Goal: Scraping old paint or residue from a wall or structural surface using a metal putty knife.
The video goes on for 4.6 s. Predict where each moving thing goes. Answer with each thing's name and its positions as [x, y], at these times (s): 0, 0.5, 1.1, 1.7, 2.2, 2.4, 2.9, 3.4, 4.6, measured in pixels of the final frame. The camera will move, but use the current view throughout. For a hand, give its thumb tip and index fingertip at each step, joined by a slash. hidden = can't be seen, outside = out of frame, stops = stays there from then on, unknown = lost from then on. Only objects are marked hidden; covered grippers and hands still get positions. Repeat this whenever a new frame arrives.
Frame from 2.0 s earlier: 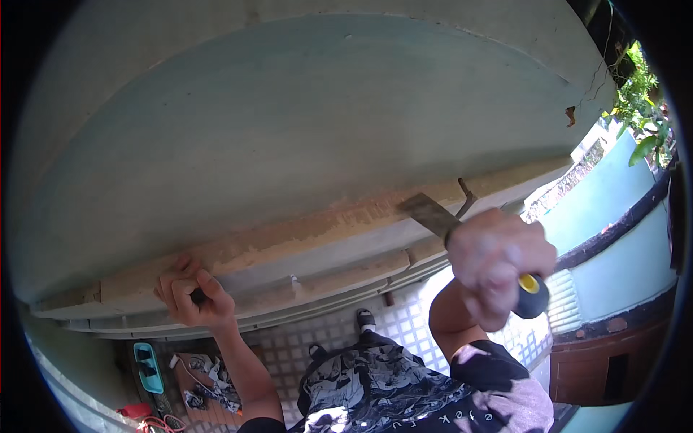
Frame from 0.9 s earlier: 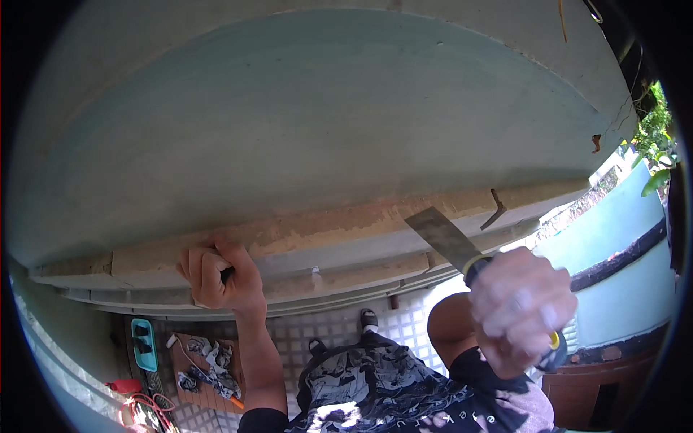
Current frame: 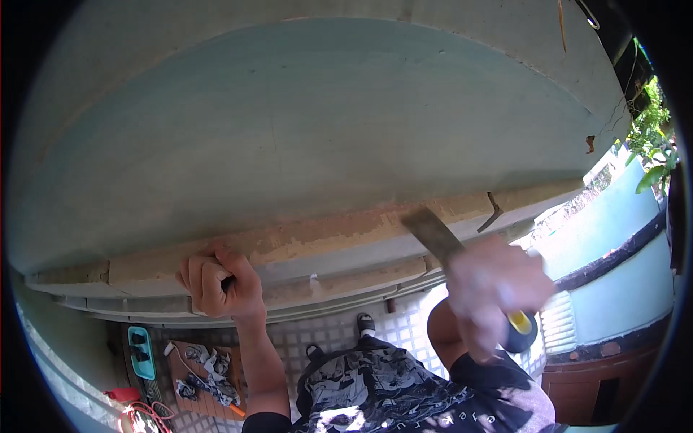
metal putty knife with black and yellow handle: [449, 253] [457, 248] [476, 248] [479, 282] [462, 277] [448, 257] [432, 255] [466, 239] [474, 272]
right hand: [492, 338]/[488, 332] [472, 311]/[479, 313] [519, 322]/[502, 322] [526, 373]/[513, 354] [508, 377]/[493, 354] [486, 333]/[477, 332] [449, 321]/[454, 337] [478, 294]/[479, 314] [506, 350]/[495, 348]

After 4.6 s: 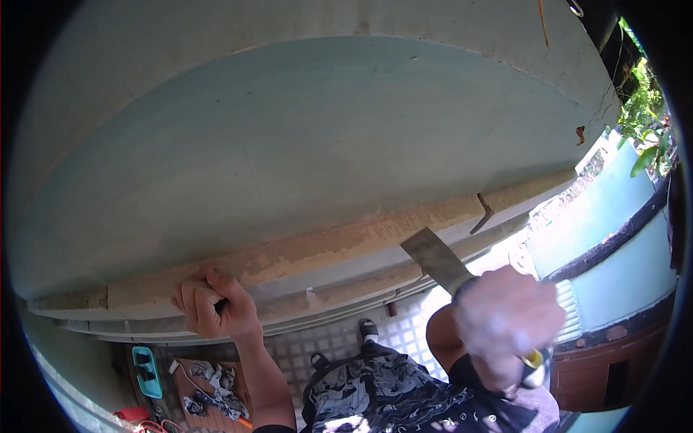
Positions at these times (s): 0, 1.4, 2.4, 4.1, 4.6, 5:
metal putty knife with black and yellow handle: [461, 284] [459, 274] [429, 263] [447, 304] [419, 278] [470, 327]
right hand: [495, 363]/[488, 357] [484, 355]/[484, 350] [447, 311]/[452, 330] [468, 392]/[466, 385] [431, 371]/[440, 377] [468, 405]/[481, 398]

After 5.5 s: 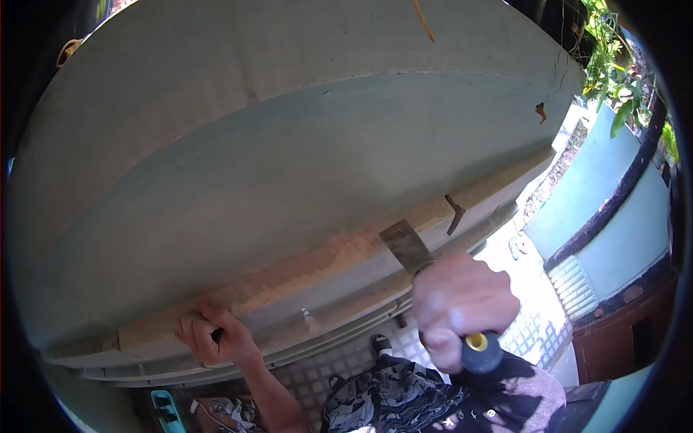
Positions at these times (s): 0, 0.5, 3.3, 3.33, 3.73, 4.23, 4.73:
metal putty knife with black and yellow handle: [420, 264] [432, 245] [540, 306] [539, 304] [513, 300] [445, 302] [393, 336]
left hand: [199, 307]/[217, 333] [195, 308]/[214, 337] [481, 240]/[480, 199] [480, 243]/[484, 201] [432, 305]/[444, 275] [342, 342]/[342, 327] [298, 342]/[294, 331]
right hand: [428, 334]/[454, 342] [444, 316]/[464, 328] [562, 333]/[549, 344] [562, 331]/[548, 343] [538, 321]/[530, 335] [450, 400]/[455, 346] [442, 368]/[453, 365]

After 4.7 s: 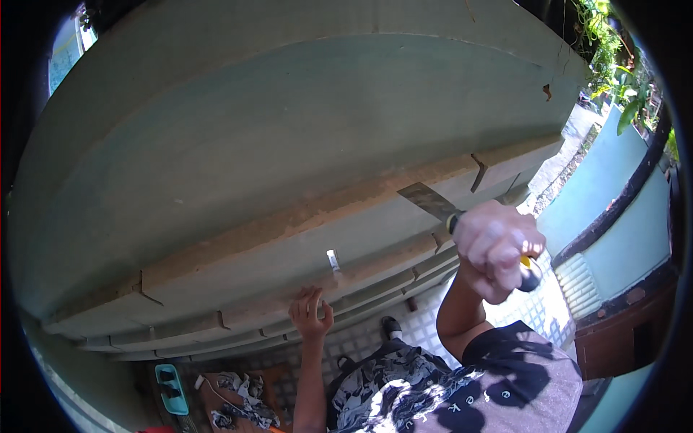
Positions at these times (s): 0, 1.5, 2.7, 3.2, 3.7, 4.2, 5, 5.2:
metal putty knife with black and yellow handle: [453, 219] [473, 213] [481, 220] [460, 207] [445, 192] [435, 200] [431, 198] [436, 202]
left hand: [321, 303]/[318, 291] [328, 301]/[320, 291] [337, 227]/[334, 209] [339, 223]/[341, 204] [338, 222]/[341, 202] [341, 223]/[345, 204] stops
right hand: [493, 250]/[504, 238] [531, 266]/[521, 267] [542, 268]/[526, 268] [509, 257]/[500, 266] [487, 217]/[481, 242] [455, 232]/[464, 248] [464, 222]/[464, 235] [467, 231]/[465, 245]

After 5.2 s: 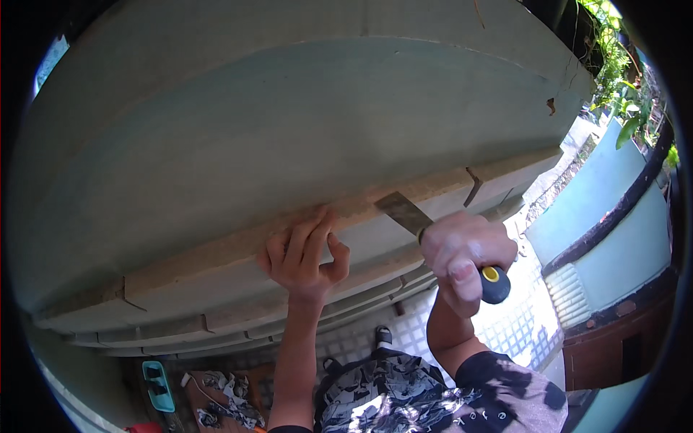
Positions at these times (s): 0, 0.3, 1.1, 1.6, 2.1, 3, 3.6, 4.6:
metal putty knife with black and yellow handle: [426, 231] [424, 226] [430, 213] [433, 217] [434, 216] [457, 241] [425, 213] [424, 237]
left hand: [328, 238]/[329, 217] [333, 252]/[327, 217] [331, 265]/[325, 226] [330, 262]/[325, 224] [332, 262]/[326, 225] [330, 264]/[323, 229] [337, 252]/[328, 229] [334, 256]/[331, 230]
right hand: [457, 266]/[453, 277] [445, 262]/[444, 280] [441, 240]/[447, 261] [478, 242]/[482, 258] [472, 233]/[478, 254] [499, 293]/[507, 296] [450, 249]/[466, 262] [471, 285]/[457, 308]

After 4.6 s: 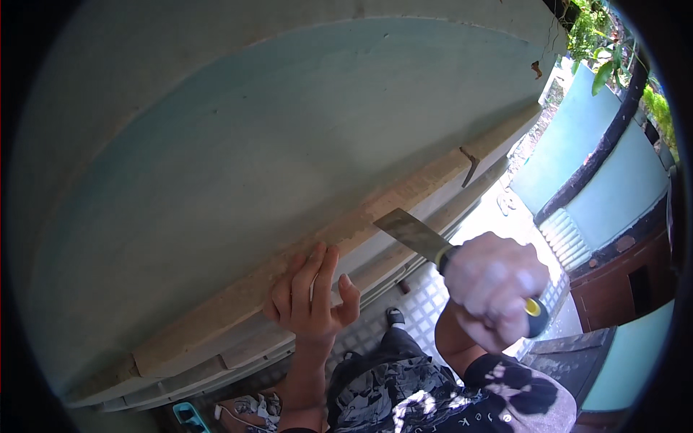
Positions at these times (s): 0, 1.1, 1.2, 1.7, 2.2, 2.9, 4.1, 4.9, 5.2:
metal putty knife with black and yellow handle: [445, 254] [458, 265] [428, 232] [444, 223] [452, 210] [458, 218] [502, 236] [484, 238] [497, 239]
left hand: [339, 277]/[329, 250] [325, 278]/[323, 251] stops
right hand: [509, 305]/[490, 318] [520, 319]/[508, 330] [472, 276]/[476, 296] [489, 262]/[485, 284] [509, 240]/[502, 269] [501, 257]/[499, 269] [549, 291]/[555, 283] [554, 293]/[536, 288] [562, 291]/[543, 290]

